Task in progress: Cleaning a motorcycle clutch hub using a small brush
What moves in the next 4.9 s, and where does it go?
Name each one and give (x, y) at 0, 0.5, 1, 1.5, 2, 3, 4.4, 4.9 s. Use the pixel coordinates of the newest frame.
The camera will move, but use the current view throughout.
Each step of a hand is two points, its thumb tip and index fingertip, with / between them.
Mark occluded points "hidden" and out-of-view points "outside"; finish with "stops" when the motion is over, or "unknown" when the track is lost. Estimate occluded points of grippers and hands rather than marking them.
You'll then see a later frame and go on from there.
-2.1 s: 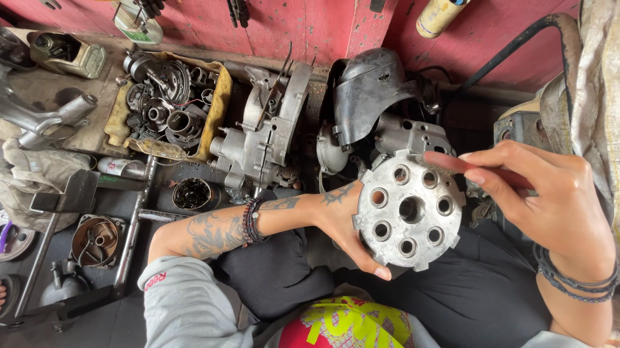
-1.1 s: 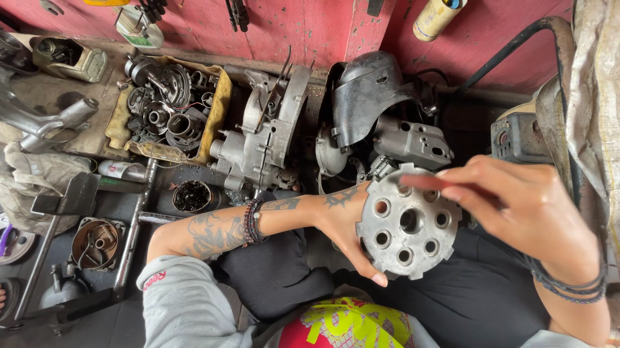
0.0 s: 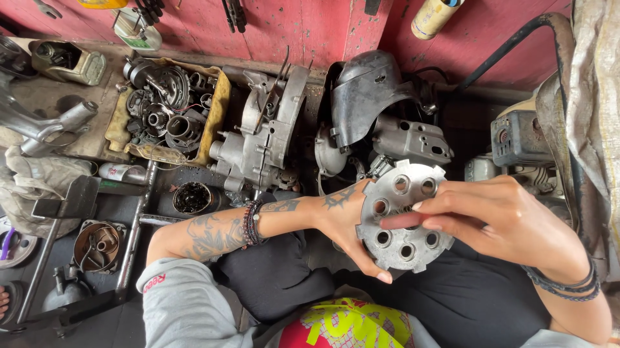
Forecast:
silver clutch hub with holes: (406, 217) (404, 213) (401, 200) (400, 197) (397, 191) (392, 182) (395, 189) (399, 201)
small red-handled brush: (432, 217) (445, 203) (466, 179) (455, 203) (456, 221) (471, 201) (455, 235) (465, 191)
left hand: (382, 275)/(419, 207) (383, 270)/(411, 216) (379, 261)/(406, 201) (381, 260)/(406, 203) (379, 256)/(403, 193) (378, 247)/(397, 185) (376, 255)/(409, 186) (376, 265)/(402, 209)
right hand: (433, 221)/(428, 206) (443, 210)/(439, 198) (466, 185)/(464, 172) (460, 209)/(456, 195) (461, 225)/(456, 208) (475, 204)/(472, 190) (462, 238)/(452, 222) (465, 198)/(463, 185)

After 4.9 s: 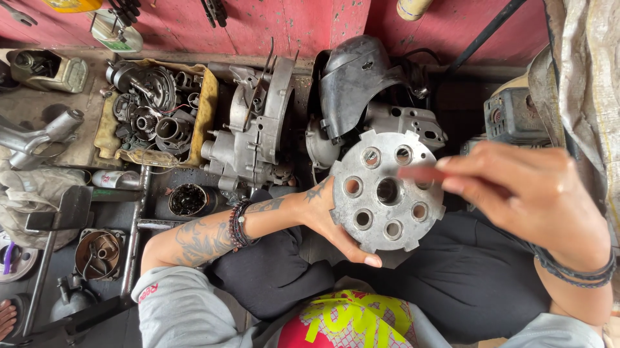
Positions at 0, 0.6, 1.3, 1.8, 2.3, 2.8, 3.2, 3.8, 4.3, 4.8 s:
silver clutch hub with holes: (387, 191) (391, 205) (395, 201) (396, 202) (396, 204) (396, 209) (398, 208) (397, 207) (397, 207) (396, 201)
small red-handled brush: (451, 178) (425, 198) (426, 167) (415, 183) (409, 196) (412, 194) (423, 170) (414, 189) (426, 169) (433, 158)
left hand: (368, 258)/(391, 200) (372, 267)/(403, 193) (376, 260)/(400, 189) (379, 262)/(401, 204) (378, 262)/(397, 196) (378, 265)/(396, 192) (377, 266)/(403, 195) (379, 266)/(397, 204) (380, 263)/(403, 191) (379, 259)/(397, 202)
right hand: (452, 185)/(450, 172) (429, 199)/(426, 187) (423, 174)/(421, 164) (415, 190)/(410, 178) (408, 204)/(403, 190) (411, 202)/(406, 187) (420, 180)/(416, 166) (412, 196)/(407, 183) (424, 177)/(421, 165) (427, 165)/(426, 154)

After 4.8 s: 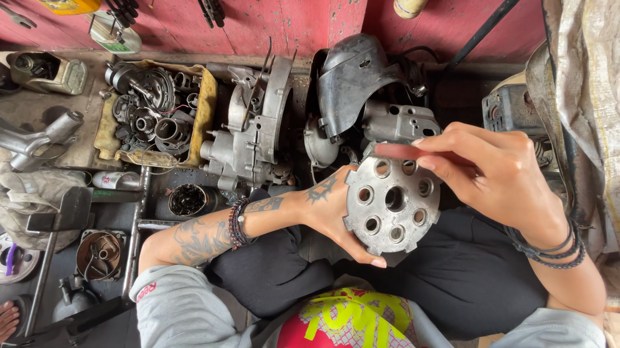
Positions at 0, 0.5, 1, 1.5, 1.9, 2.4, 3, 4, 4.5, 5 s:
silver clutch hub with holes: (393, 199) (394, 205) (392, 205) (392, 209) (393, 215) (389, 209) (391, 212) (390, 208) stops
small red-handled brush: (429, 155) (427, 157) (421, 175) (425, 189) (438, 151) (426, 181) (426, 190) (426, 191) (428, 187) (423, 199)
left hand: (377, 258)/(394, 200) (378, 263)/(389, 209) (374, 264)/(394, 201) (371, 267)/(399, 193) (369, 274)/(365, 221) (370, 270)/(382, 215) (369, 271)/(397, 206) (369, 267)/(402, 192) (370, 266)/(399, 194) (374, 267)/(403, 197)
right hand: (424, 162)/(422, 151) (420, 165)/(419, 154) (419, 176)/(418, 164) (423, 195)/(419, 182) (436, 153)/(435, 144) (427, 182)/(423, 170) (425, 192)/(420, 180) (427, 193)/(423, 180) (427, 190)/(425, 178) (423, 203)/(417, 190)

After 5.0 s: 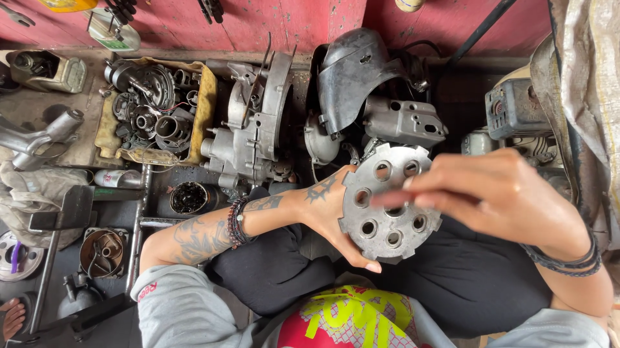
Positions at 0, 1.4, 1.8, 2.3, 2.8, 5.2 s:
silver clutch hub with holes: (391, 203) (393, 191) (390, 189) (373, 159) (375, 163) (378, 167)
small red-handled brush: (423, 194) (405, 211) (410, 197) (439, 185) (421, 208) (427, 190)
left hand: (374, 264)/(402, 192) (378, 252)/(395, 188) (377, 249)/(399, 182) (371, 225)/(376, 149) (371, 234)/(382, 163) (373, 236)/(387, 170)
right hand: (423, 198)/(417, 185) (409, 215)/(402, 201) (413, 204)/(407, 191) (443, 193)/(440, 181) (425, 210)/(417, 196) (429, 199)/(423, 184)

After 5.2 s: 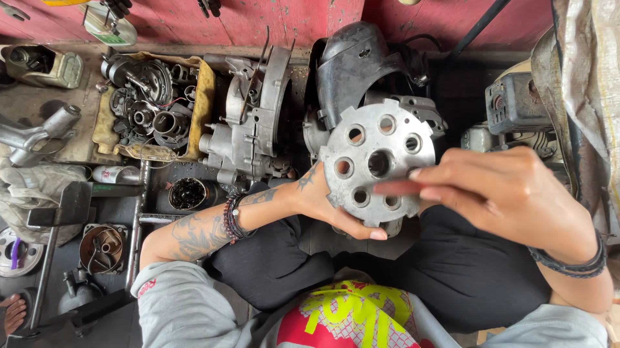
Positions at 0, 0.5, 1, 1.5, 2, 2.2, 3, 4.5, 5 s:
silver clutch hub with holes: (378, 163) (374, 159) (377, 163) (371, 152) (372, 145) (362, 133) (375, 147) (383, 152) (379, 147)
small red-handled brush: (428, 187) (437, 182) (439, 186) (438, 191) (418, 190) (443, 172) (411, 188) (440, 190) (453, 175)
left hand: (372, 233)/(387, 167) (371, 229)/(383, 158) (370, 233)/(384, 162) (370, 223)/(378, 157) (378, 213)/(379, 144) (372, 201)/(365, 129) (381, 220)/(383, 148) (370, 226)/(382, 180) (367, 219)/(379, 167)
right hand: (430, 195)/(424, 181) (443, 188)/(438, 172) (444, 184)/(435, 173) (446, 196)/(436, 181) (423, 194)/(413, 180) (448, 176)/(441, 163) (415, 192)/(407, 179) (446, 196)/(439, 181) (458, 179)/(455, 168)

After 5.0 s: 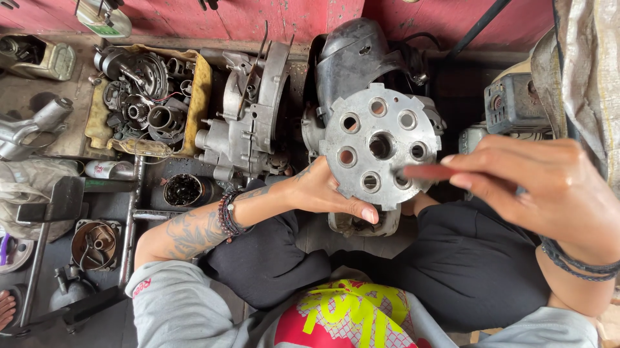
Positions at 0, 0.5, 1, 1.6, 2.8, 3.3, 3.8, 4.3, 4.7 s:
silver clutch hub with holes: (381, 147) (384, 163) (392, 190) (395, 201) (394, 202) (393, 203) (391, 206) (392, 202) (391, 196)
small red-handled brush: (455, 175) (472, 148) (459, 163) (430, 186) (453, 155) (460, 126) (449, 141) (439, 149) (447, 157)
left hand: (368, 218)/(381, 167) (358, 235)/(382, 178) (359, 257)/(392, 191) (362, 267)/(380, 217) (361, 267)/(378, 207) (362, 266)/(379, 206) (361, 266)/(369, 208) (364, 264)/(380, 203) (364, 256)/(387, 196)
right hand: (460, 179)/(457, 168) (475, 151)/(475, 142) (459, 175)/(453, 159) (433, 189)/(431, 175) (450, 159)/(447, 147) (445, 142)/(440, 131) (431, 156)/(425, 145) (432, 157)/(426, 144) (440, 161)/(439, 151)

